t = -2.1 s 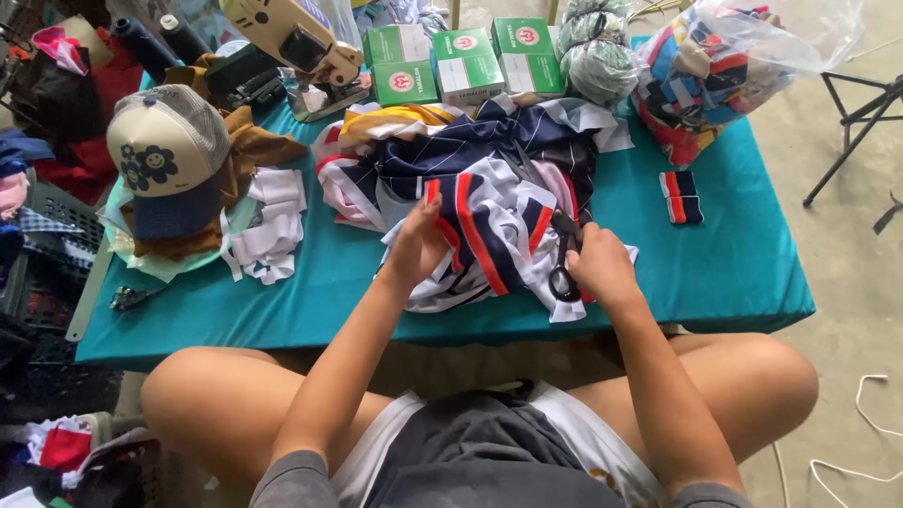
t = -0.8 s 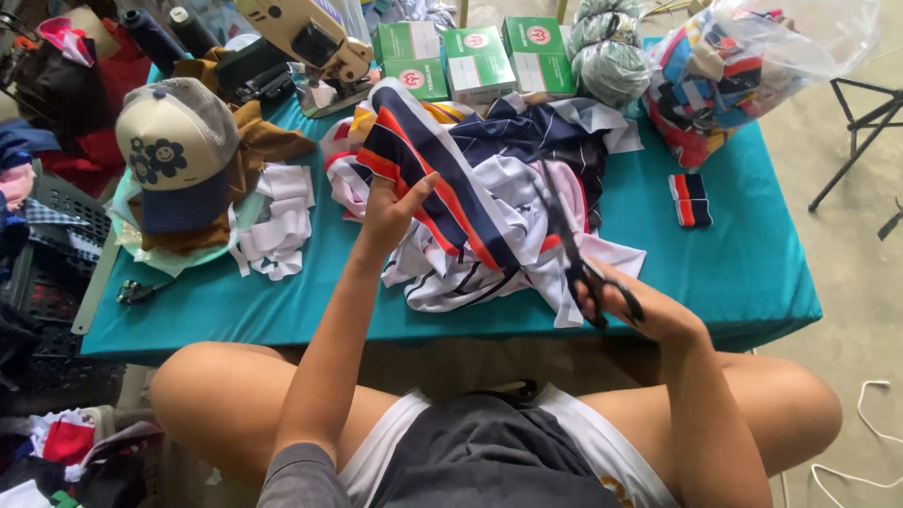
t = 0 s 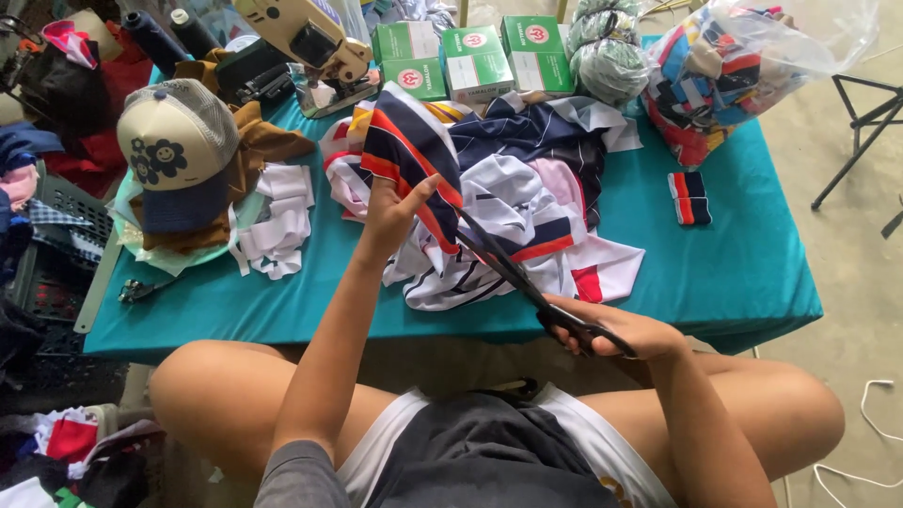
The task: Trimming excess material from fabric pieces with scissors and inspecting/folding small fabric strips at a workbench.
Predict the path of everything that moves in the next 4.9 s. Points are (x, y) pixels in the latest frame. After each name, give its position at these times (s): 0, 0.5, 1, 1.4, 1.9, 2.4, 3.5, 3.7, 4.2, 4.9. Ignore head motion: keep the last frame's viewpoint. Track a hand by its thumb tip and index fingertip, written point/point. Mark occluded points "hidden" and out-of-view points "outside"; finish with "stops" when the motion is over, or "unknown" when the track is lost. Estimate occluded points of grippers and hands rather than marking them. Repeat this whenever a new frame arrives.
black tailor's scissors: (533, 294) (518, 278) (511, 262) (520, 261) (507, 272) (505, 273) (509, 273) (505, 280) stops
white fabric piece with navy and orange striped bands: (463, 220) (467, 222) (479, 226) (483, 228) (478, 229) (479, 229) (482, 236) (478, 235) (471, 228) (466, 229)
left hand: (431, 178)/(415, 144) (453, 194)/(425, 163) (493, 221)/(467, 182) (443, 174)/(464, 229) (449, 186)/(458, 179) (471, 206)/(461, 205) (448, 177)/(510, 224) (459, 182)/(473, 196) (421, 159)/(419, 178) (397, 152)/(406, 160)
right hand: (597, 348)/(537, 298) (567, 344)/(522, 279) (558, 332)/(518, 274) (556, 330)/(523, 268) (520, 320)/(505, 270) (515, 317)/(501, 305) (520, 328)/(496, 298) (519, 341)/(496, 304) (516, 344)/(493, 315) (521, 344)/(491, 306)

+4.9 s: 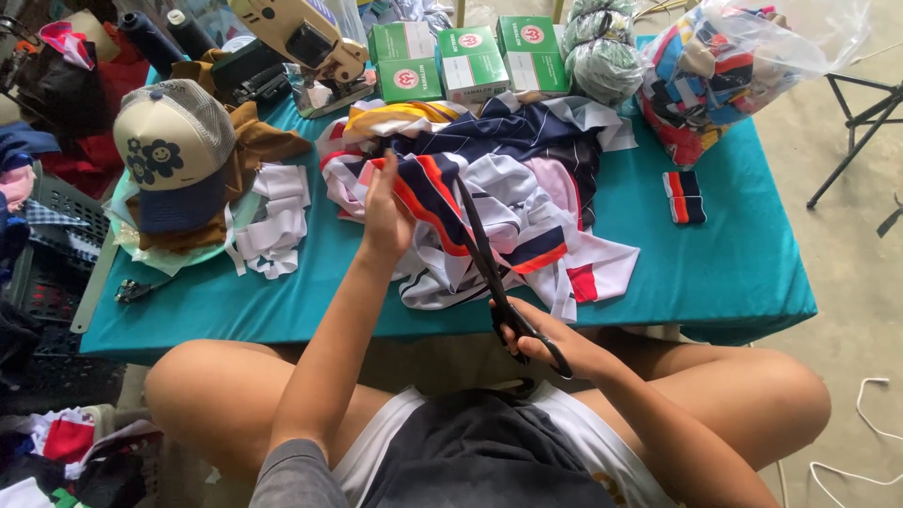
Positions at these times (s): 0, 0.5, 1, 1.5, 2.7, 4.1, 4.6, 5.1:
black tailor's scissors: (494, 282) (500, 276) (505, 270) (500, 270) (500, 272) (500, 273) (514, 268) (505, 270)
white fabric piece with navy and orange striped bands: (460, 229) (468, 232) (474, 227) (470, 227) (467, 226) (471, 227) (481, 219) (475, 228)
left hand: (391, 152)/(401, 160) (470, 212)/(425, 171) (457, 184)/(463, 181) (432, 174)/(445, 199) (417, 158)/(442, 178) (444, 177)/(460, 191) (499, 222)/(493, 210) (477, 197)/(465, 178)
right hand: (513, 343)/(485, 305) (517, 336)/(490, 299) (518, 332)/(494, 292) (510, 334)/(491, 292) (505, 323)/(495, 299) (509, 339)/(491, 300) (520, 320)/(497, 291) (507, 330)/(493, 296)

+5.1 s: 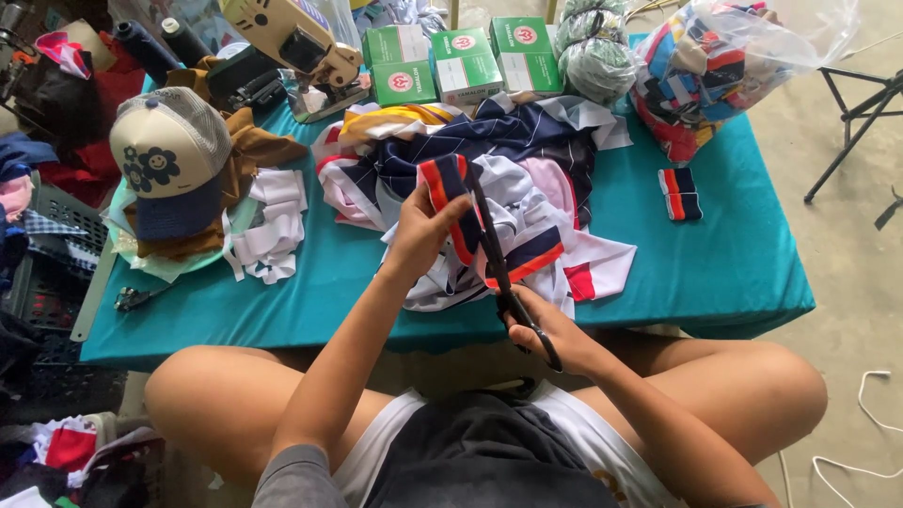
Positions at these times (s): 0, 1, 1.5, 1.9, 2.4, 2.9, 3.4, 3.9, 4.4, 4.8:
black tailor's scissors: (501, 271) (492, 283) (499, 274) (489, 281) (476, 292) (473, 308) (494, 281) (502, 272) stops
left hand: (471, 199)/(459, 181) (455, 187)/(454, 182) (462, 190)/(462, 173) (436, 175)/(447, 176) (397, 166)/(445, 241) (424, 197)/(433, 189) (419, 185)/(424, 166) (473, 214)/(485, 202) (471, 199)/(475, 193) (479, 210)/(475, 196)
right hand: (504, 331)/(490, 298) (497, 339)/(483, 301) (504, 332)/(486, 297) (497, 342)/(480, 303) (495, 359)/(475, 322) (501, 366)/(478, 334) (511, 345)/(489, 308) (514, 337)/(491, 298) (513, 326)/(492, 289) (511, 322)/(492, 293)

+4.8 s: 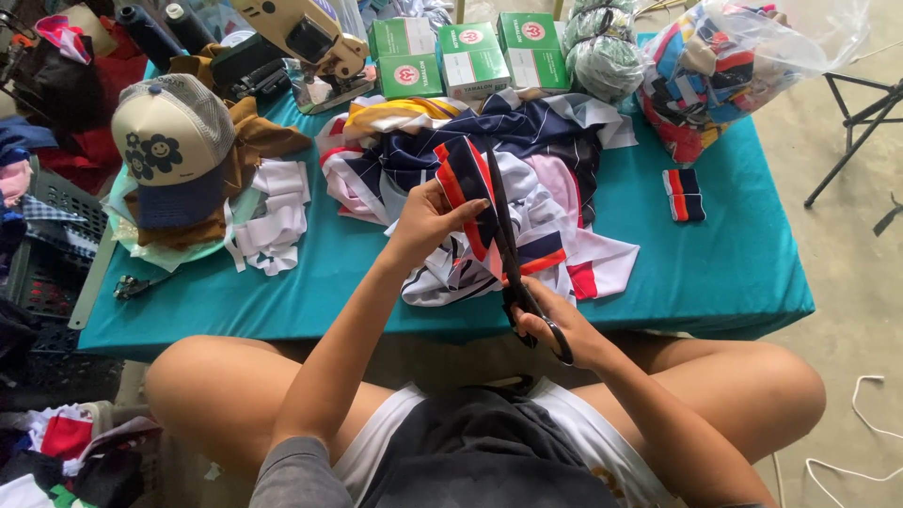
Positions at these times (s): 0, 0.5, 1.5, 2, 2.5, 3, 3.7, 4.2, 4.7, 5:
black tailor's scissors: (511, 262) (509, 263) (509, 262) (509, 262) (506, 264) (508, 266) (587, 245) (557, 207) (567, 217) (567, 217)
left hand: (486, 205)/(482, 191) (483, 210)/(479, 192) (483, 221)/(480, 198) (482, 222)/(480, 199) (481, 225)/(479, 200) (480, 226)/(479, 202) (444, 180)/(446, 198) (452, 211)/(444, 215) (516, 276)/(515, 215) (492, 221)/(487, 205)
right hand: (515, 318)/(495, 289) (514, 316)/(498, 299) (511, 316)/(501, 294) (510, 315)/(503, 301) (507, 314)/(501, 305) (508, 316)/(501, 303) (577, 282)/(585, 261) (549, 235)/(563, 213) (511, 239)/(510, 242) (482, 267)/(491, 252)

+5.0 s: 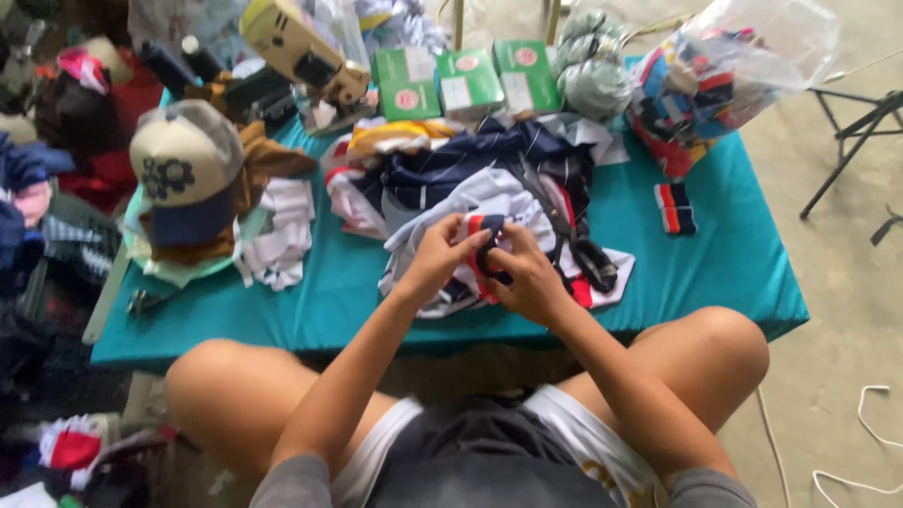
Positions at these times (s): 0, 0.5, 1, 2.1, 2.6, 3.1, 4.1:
left hand: (491, 235)/(486, 220) (498, 263)/(510, 270) (499, 250)/(494, 251) (470, 232)/(474, 248) (461, 202)/(456, 206) (443, 208)/(456, 214) (441, 203)/(450, 217)
right hand: (482, 279)/(490, 264) (496, 268)/(497, 264) (499, 238)/(503, 237) (517, 212)/(515, 195) (566, 264)/(582, 252) (557, 272)/(578, 238) (549, 240)/(550, 245)

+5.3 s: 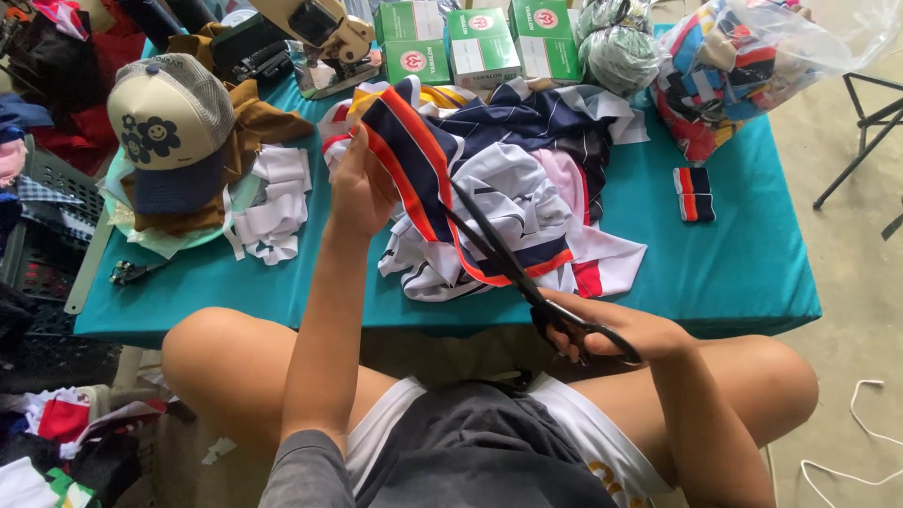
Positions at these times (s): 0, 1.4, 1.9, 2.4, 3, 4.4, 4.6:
black tailor's scissors: (525, 285) (508, 258) (496, 259) (498, 256) (495, 264) (500, 257) (503, 255)
white fabric piece with navy and orange striped bands: (459, 209) (476, 218) (478, 223) (471, 218) stops
left hand: (353, 119)/(398, 114) (431, 149)/(425, 153) (451, 152)/(461, 176) (443, 148)/(448, 153) (443, 149)/(428, 137) (432, 158)/(452, 179) (430, 158)/(455, 173)
right hand: (591, 346)/(528, 294) (520, 335)/(505, 254) (512, 331)/(498, 259) (514, 328)/(496, 263) (515, 335)/(490, 269) (503, 318)/(493, 270) (510, 316)/(497, 273)

